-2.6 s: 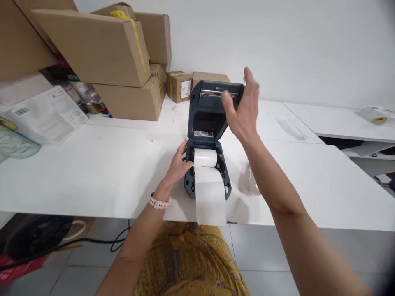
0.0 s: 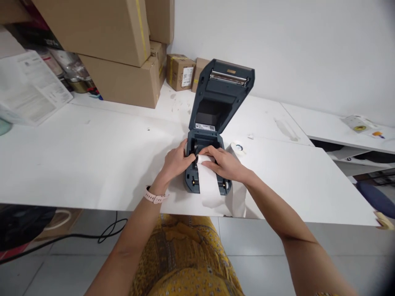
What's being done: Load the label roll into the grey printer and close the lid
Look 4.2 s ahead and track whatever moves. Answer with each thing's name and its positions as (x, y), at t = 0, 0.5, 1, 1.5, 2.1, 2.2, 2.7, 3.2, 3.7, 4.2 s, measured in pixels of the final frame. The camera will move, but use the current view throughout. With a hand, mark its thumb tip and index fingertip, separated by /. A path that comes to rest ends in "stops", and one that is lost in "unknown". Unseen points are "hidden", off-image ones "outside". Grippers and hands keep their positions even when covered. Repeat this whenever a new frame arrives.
grey label printer with hinged lid: (210, 128) (210, 128) (210, 128) (210, 128) (210, 128) (210, 128) (212, 146) (206, 161) stops
left hand: (191, 155)/(189, 139) (193, 154)/(192, 139) (202, 155)/(202, 148) (206, 169)/(212, 167) (207, 177)/(213, 172) (206, 177)/(212, 175) (175, 141)/(180, 141) (204, 164)/(187, 143) (202, 203)/(203, 216) (218, 195)/(215, 217)
right hand: (204, 161)/(201, 157) (201, 173)/(202, 166) (200, 180)/(199, 146) (206, 182)/(201, 142) (243, 135)/(238, 117) (266, 96)/(268, 71) (270, 135)/(244, 123) (225, 175)/(232, 158) stops

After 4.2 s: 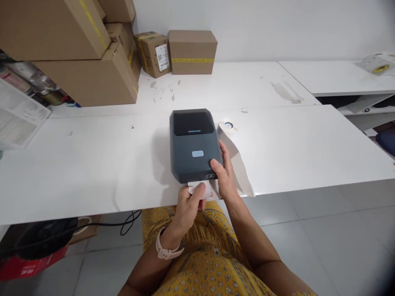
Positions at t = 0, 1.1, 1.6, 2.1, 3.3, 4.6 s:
grey label printer with hinged lid: (196, 146) (196, 137) (193, 115) (192, 112) stops
large white label roll: (227, 131) (227, 131) (227, 131) (227, 131) (227, 131) (204, 127)
small white paper roll: (193, 148) (193, 148) (193, 148) (193, 148) (255, 137) (244, 140)
right hand: (211, 159)/(218, 140) (205, 152)/(214, 90) unknown

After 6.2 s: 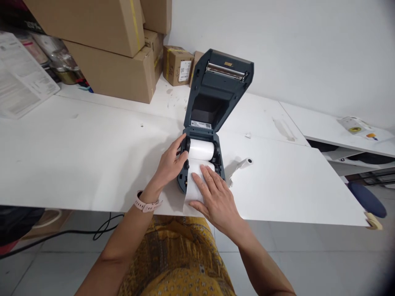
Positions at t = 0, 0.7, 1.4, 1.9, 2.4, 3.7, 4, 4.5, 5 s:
grey label printer with hinged lid: (206, 127) (207, 128) (210, 164) (207, 164) (208, 162) (209, 162) (209, 162) (206, 161) (209, 157)
left hand: (187, 152)/(187, 134) (194, 176)/(180, 153) (190, 200)/(166, 166) (195, 176)/(193, 167) (193, 173)/(187, 162) (171, 199)/(173, 209) (183, 186)/(177, 162) (177, 177)/(174, 158) (173, 167)/(182, 150)
right hand: (188, 203)/(192, 172) (265, 122)/(262, 101) (229, 180)/(226, 158) (221, 178)/(223, 159) (218, 181)/(225, 161) (209, 181)/(205, 170) (209, 184)/(205, 172) (236, 188)/(235, 162) (248, 181)/(240, 149)

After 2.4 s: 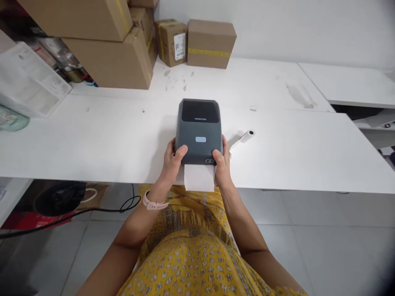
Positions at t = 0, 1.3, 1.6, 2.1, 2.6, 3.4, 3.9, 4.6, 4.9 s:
grey label printer with hinged lid: (200, 133) (198, 131) (198, 131) (199, 134) (200, 128) (200, 103) stops
large white label roll: hidden hidden hidden hidden hidden (193, 122) (194, 125) (241, 105) (231, 117)
left hand: (186, 144)/(183, 137) (170, 168)/(173, 177) (177, 155)/(172, 136) (172, 148)/(171, 134) (164, 138)/(175, 125) (181, 132)/(179, 118) (179, 132)/(182, 119) stops
right hand: (213, 152)/(221, 134) (200, 149)/(198, 141) (199, 152)/(198, 143) (226, 153)/(227, 131) (232, 142)/(227, 115) (187, 120)/(186, 104) (194, 135)/(179, 109) (237, 113)/(248, 71) (228, 122)/(231, 97)

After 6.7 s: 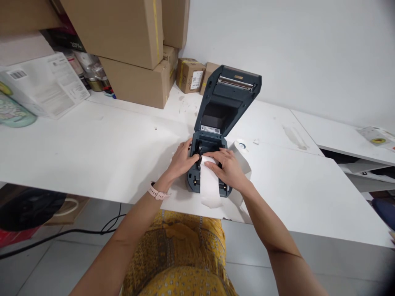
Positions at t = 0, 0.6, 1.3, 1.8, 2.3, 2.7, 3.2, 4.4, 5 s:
grey label printer with hinged lid: (214, 131) (214, 131) (214, 131) (214, 131) (212, 160) (211, 161) (210, 160) (216, 159) (218, 146)
left hand: (197, 155)/(195, 138) (199, 154)/(195, 138) (207, 154)/(196, 135) (206, 153)/(196, 134) (183, 135)/(184, 129) (209, 171)/(191, 147) (192, 200)/(193, 204) (180, 183)/(186, 185) (192, 137)/(190, 130)
right hand: (205, 162)/(202, 157) (213, 163)/(207, 159) (219, 161)/(208, 157) (286, 77)/(269, 71) (239, 165)/(232, 158) (228, 170)/(234, 151) (229, 169)/(233, 152) (215, 175)/(212, 173) (262, 128)/(276, 95)

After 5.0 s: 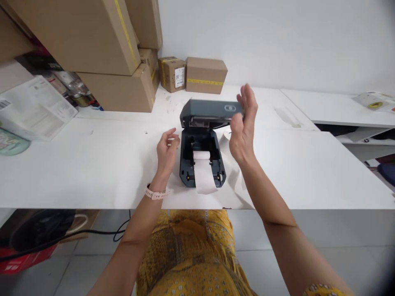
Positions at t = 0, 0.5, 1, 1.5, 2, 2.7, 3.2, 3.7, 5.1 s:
grey label printer with hinged lid: (204, 140) (202, 125) stops
large white label roll: (226, 141) (226, 141) (226, 141) (226, 141) (226, 141) (226, 141) (232, 138) (240, 122) (200, 147)
small white paper roll: (201, 155) (201, 155) (210, 148) (259, 149) (254, 146) (251, 147) (245, 147) (237, 146) (237, 146)
left hand: (178, 135)/(176, 129) (190, 151)/(182, 137) (183, 152)/(176, 131) (182, 152)/(178, 134) (183, 151)/(179, 135) (184, 151)/(181, 137) (183, 152)/(178, 133) (182, 153)/(179, 133) (185, 150)/(182, 137)
right hand: (233, 115)/(245, 80) (201, 134)/(199, 139) (216, 154)/(201, 141) (257, 152)/(259, 143) (252, 152)/(252, 144) (248, 151)/(248, 145) (238, 146)/(233, 128) (238, 123)/(230, 116) (190, 196)/(190, 167)

